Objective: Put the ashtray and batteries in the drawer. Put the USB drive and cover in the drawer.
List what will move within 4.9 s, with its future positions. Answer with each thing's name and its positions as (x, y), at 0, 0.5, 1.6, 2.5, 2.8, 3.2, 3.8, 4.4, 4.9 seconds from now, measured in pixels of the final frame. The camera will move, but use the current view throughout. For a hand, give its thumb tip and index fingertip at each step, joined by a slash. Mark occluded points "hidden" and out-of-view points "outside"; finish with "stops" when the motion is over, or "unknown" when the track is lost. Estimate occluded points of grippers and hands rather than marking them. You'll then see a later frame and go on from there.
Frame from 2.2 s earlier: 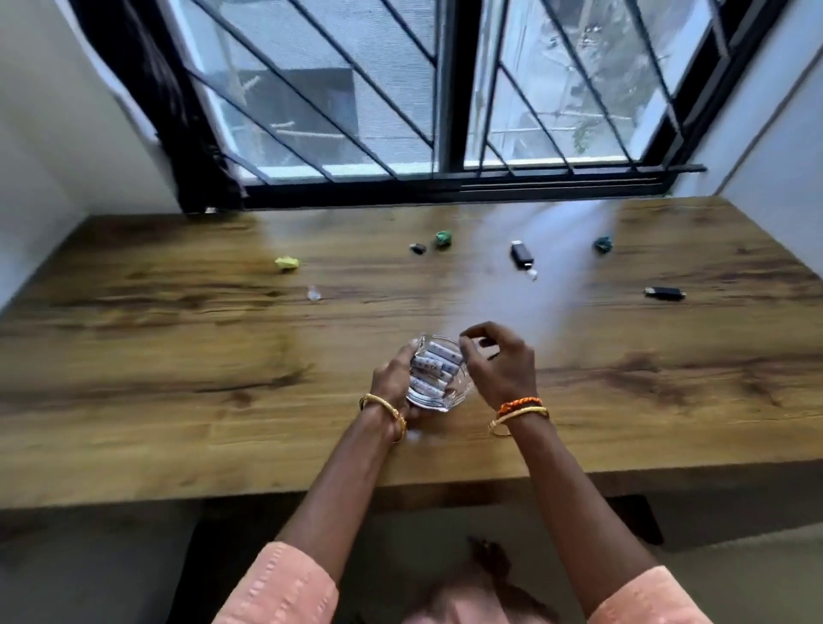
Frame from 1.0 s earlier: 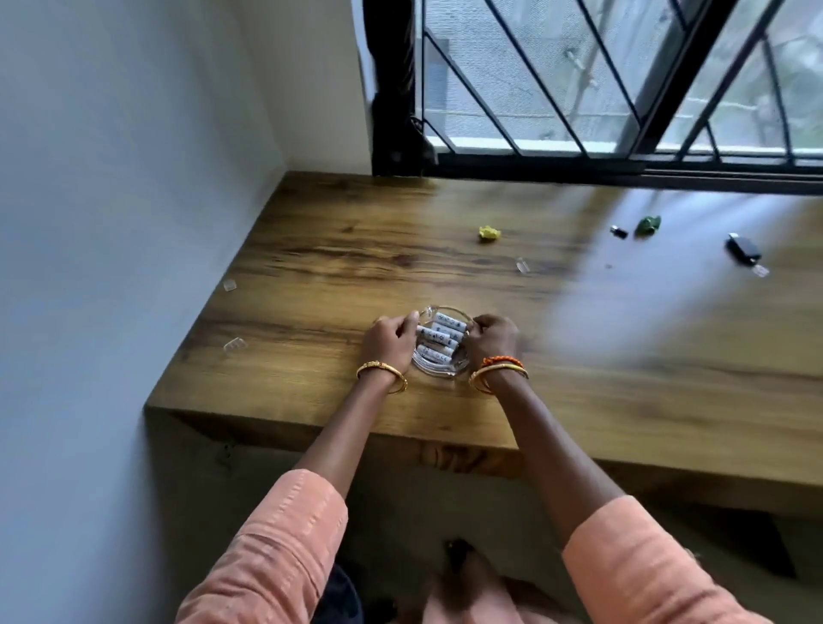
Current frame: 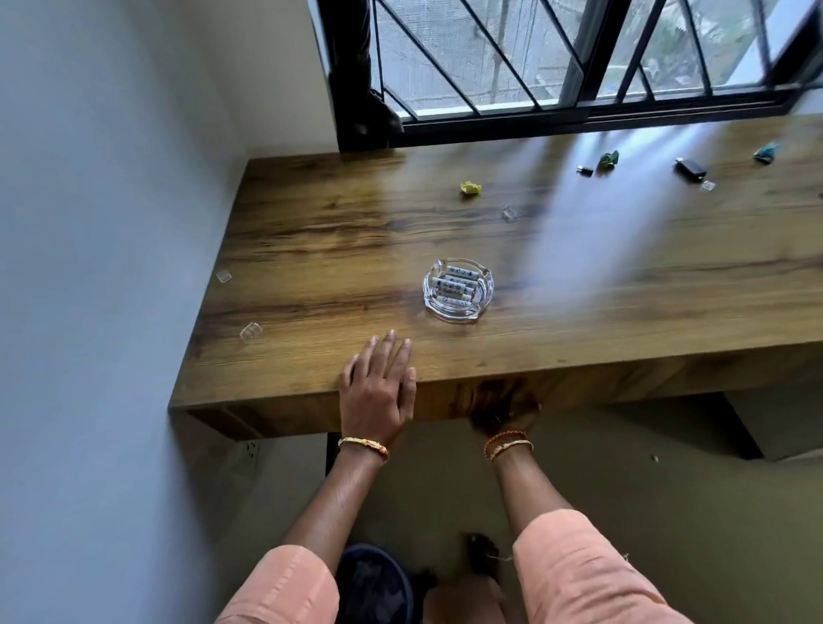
glass ashtray with batteries: (458, 289) (458, 289) (458, 289) (461, 295) (489, 322) (597, 437) (651, 508) (658, 515) (648, 518)
wooden drawer: (450, 399) (471, 448) (474, 505) stops
left hand: (409, 371)/(406, 346) (434, 452)/(408, 442) (472, 509)/(462, 531) (434, 289)/(432, 295) (463, 294)/(458, 318) (567, 432)/(563, 440) (631, 511)/(613, 497) (624, 508)/(607, 500) (626, 498)/(610, 488)
right hand: (539, 397)/(510, 367) (589, 480)/(596, 481) (526, 420)/(523, 433) (481, 288)/(491, 293) (515, 313)/(519, 316) (609, 408)/(616, 410) (646, 472)/(636, 461) (646, 467)/(632, 453) (659, 483)/(642, 449)

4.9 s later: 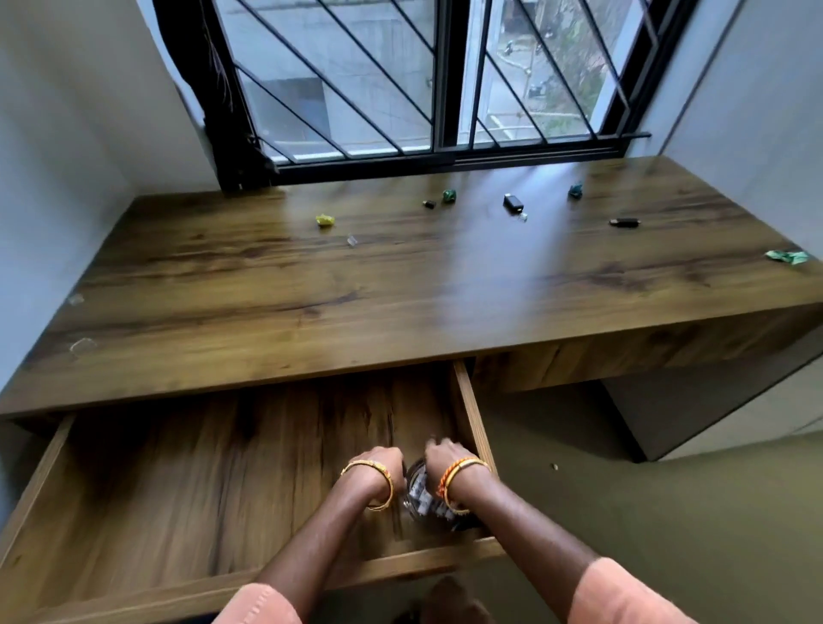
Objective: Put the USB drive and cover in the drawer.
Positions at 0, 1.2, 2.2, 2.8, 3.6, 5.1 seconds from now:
wide black USB drive: (513, 203) (507, 201) (575, 251) (566, 268) (486, 265) (483, 274)
slim black USB drive: (625, 223) (625, 223) (625, 223) (613, 225) (533, 246) (548, 241)
clear plastic USB cap: (523, 216) (523, 216) (523, 216) (523, 216) (523, 216) (505, 271)
left hand: (406, 478)/(405, 473) (499, 219)/(494, 222) (572, 243)/(580, 242) (566, 253)/(565, 258) (489, 256)/(492, 249) (475, 264)/(475, 259)
right hand: (434, 463)/(434, 437) (504, 200)/(515, 202) (585, 260)/(593, 252) (619, 229)/(612, 220) (533, 243)/(535, 238) (514, 263)/(510, 255)

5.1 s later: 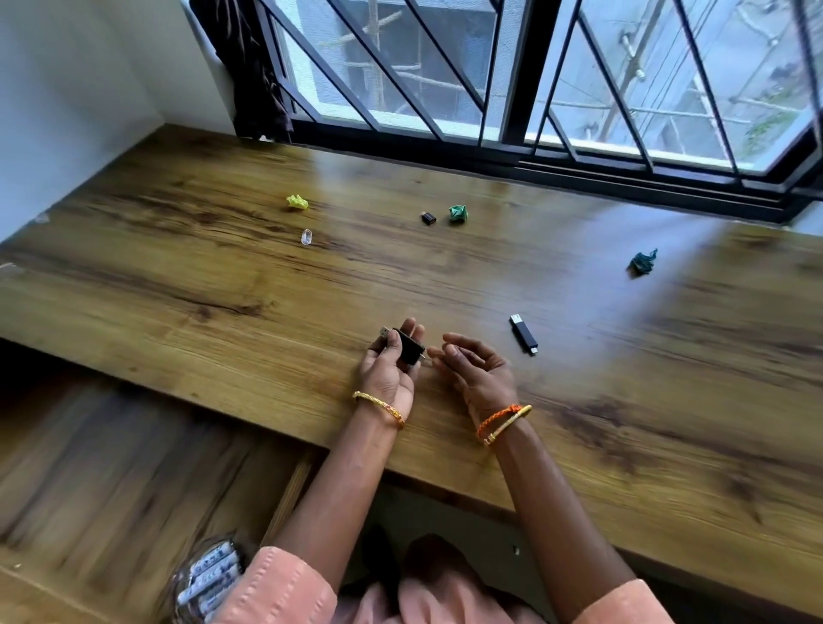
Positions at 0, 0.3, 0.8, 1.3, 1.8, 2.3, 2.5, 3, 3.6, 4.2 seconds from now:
wide black USB drive: (406, 346) (409, 346) (408, 343) (410, 347) (411, 341) (412, 340) (412, 343) (406, 351) (328, 338) (208, 322)
left hand: (399, 330)/(400, 324) (402, 330)/(393, 330) (406, 329)/(392, 329) (409, 334)/(393, 332) (412, 329)/(395, 327) (414, 330)/(396, 327) (413, 330)/(394, 328) (409, 339)/(390, 337) (324, 318)/(320, 321) (203, 300)/(204, 306)
right hand: (444, 352)/(443, 340) (429, 368)/(431, 355) (428, 365)/(431, 353) (431, 364)/(432, 353) (431, 363)/(432, 353) (431, 367)/(434, 352) (430, 368)/(434, 355) (429, 373)/(432, 359) (402, 347)/(398, 345) (302, 233)/(289, 221)

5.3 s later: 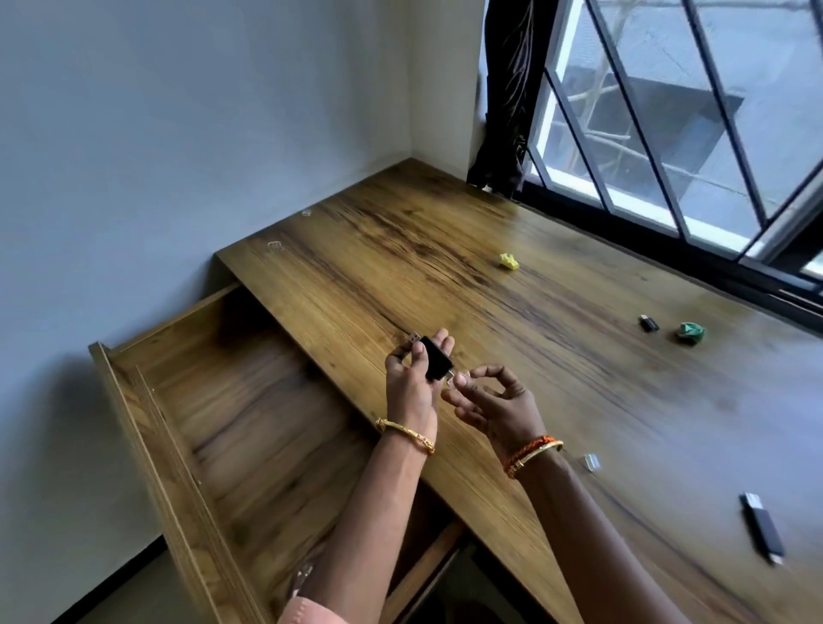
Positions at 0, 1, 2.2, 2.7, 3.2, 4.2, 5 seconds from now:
wide black USB drive: (433, 359) (453, 393) (448, 386) (355, 348) (284, 295) (319, 338) (368, 387)
clear plastic USB cap: (451, 377) (467, 410) (471, 373) hidden hidden hidden hidden
clear plastic USB cap: (274, 244) (274, 244) (274, 244) (274, 244) (274, 244) (344, 311) (391, 371)
left hand: (425, 345)/(424, 339) (448, 378)/(446, 364) (457, 388)/(454, 369) (350, 341)/(350, 340) (285, 288)/(282, 291) (327, 333)/(328, 320) (377, 383)/(376, 369)
right hand: (459, 385)/(468, 374) (476, 425)/(475, 407) (478, 384)/(471, 367) (473, 378)/(480, 365) (278, 257)/(275, 236) (348, 316)/(340, 304) (392, 379)/(386, 364)

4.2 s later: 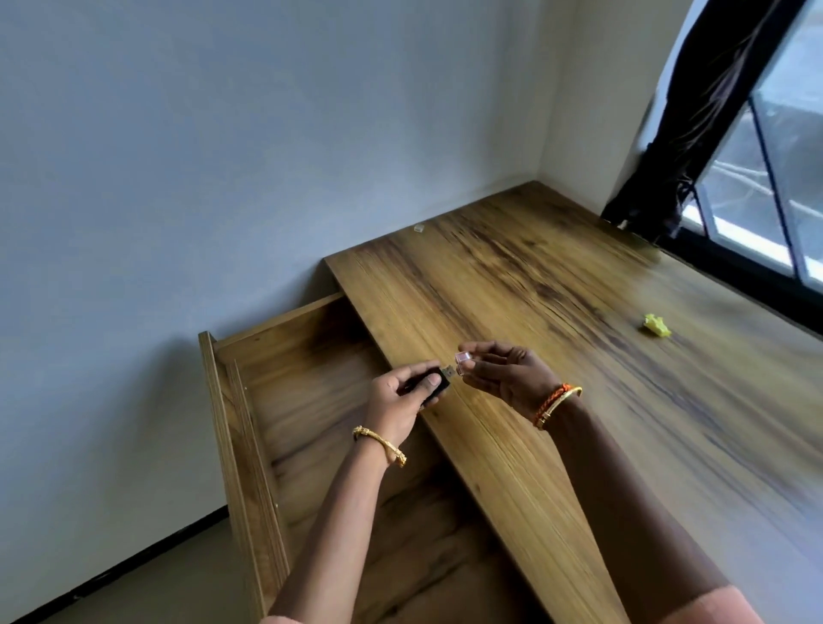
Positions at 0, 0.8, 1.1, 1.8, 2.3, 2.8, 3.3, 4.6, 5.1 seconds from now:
wide black USB drive: (428, 383) (483, 462) (463, 448) (393, 300) (385, 290) (413, 305) (589, 463) (643, 619) (623, 620)
clear plastic USB cap: (463, 360) (519, 454) hidden hidden hidden hidden hidden (563, 444) (563, 444)
clear plastic USB cap: (418, 228) (418, 228) (418, 228) (418, 228) (441, 257) (476, 302) (663, 492) outside outside
left hand: (439, 379)/(441, 364) (496, 461)/(495, 441) (467, 439)/(476, 431) (399, 289)/(398, 293) (381, 282)/(387, 281) (412, 294)/(409, 293) (601, 457)/(612, 435) outside/(662, 604) outside/(641, 603)
right hand: (468, 368)/(459, 351) (519, 464)/(513, 444) (554, 476)/(549, 458) (447, 272)/(444, 260) (420, 231)/(415, 231) (478, 307)/(474, 302) (667, 507)/(660, 478) outside (655, 619)/(654, 609)

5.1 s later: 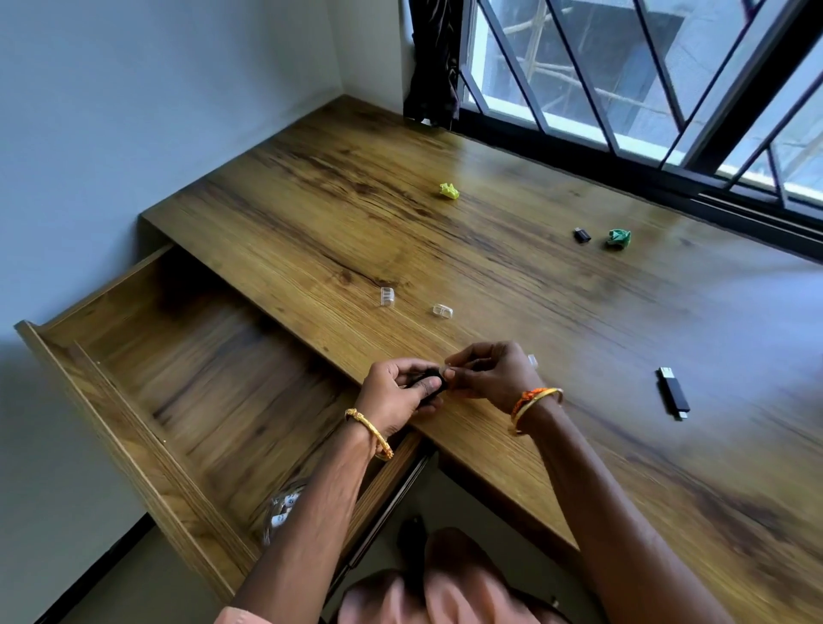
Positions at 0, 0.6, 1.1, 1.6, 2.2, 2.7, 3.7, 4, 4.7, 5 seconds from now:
wide black USB drive: (430, 382) (457, 349) (496, 345) (499, 348) (495, 358) (455, 345) (307, 372) (290, 383) (303, 387) (306, 389)
clear plastic USB cap: (532, 362) (526, 358) (519, 354) (522, 364) (519, 375) (478, 357) (318, 388) (301, 397) (314, 400) (316, 402)
clear plastic USB cap: (447, 377) (440, 330) (473, 328) (481, 330) (477, 342) (432, 336) (265, 359) (246, 371) (259, 377) hidden
left hand: (437, 384)/(441, 368) (457, 333)/(448, 323) (490, 327)/(470, 318) (499, 334)/(478, 316) (496, 341)/(473, 325) (450, 329)/(425, 320) (312, 352)/(288, 342) (294, 360)/(271, 351) (306, 365)/(287, 354) (312, 369)/(294, 360)
right hand: (447, 371)/(447, 366) (537, 358)/(533, 352) (521, 364)/(513, 353) (520, 370)/(514, 364) (517, 378)/(514, 372) (490, 362)/(479, 353) (317, 399)/(324, 384) (300, 411)/(311, 393) (311, 410)/(322, 394) (319, 408)/(324, 394)

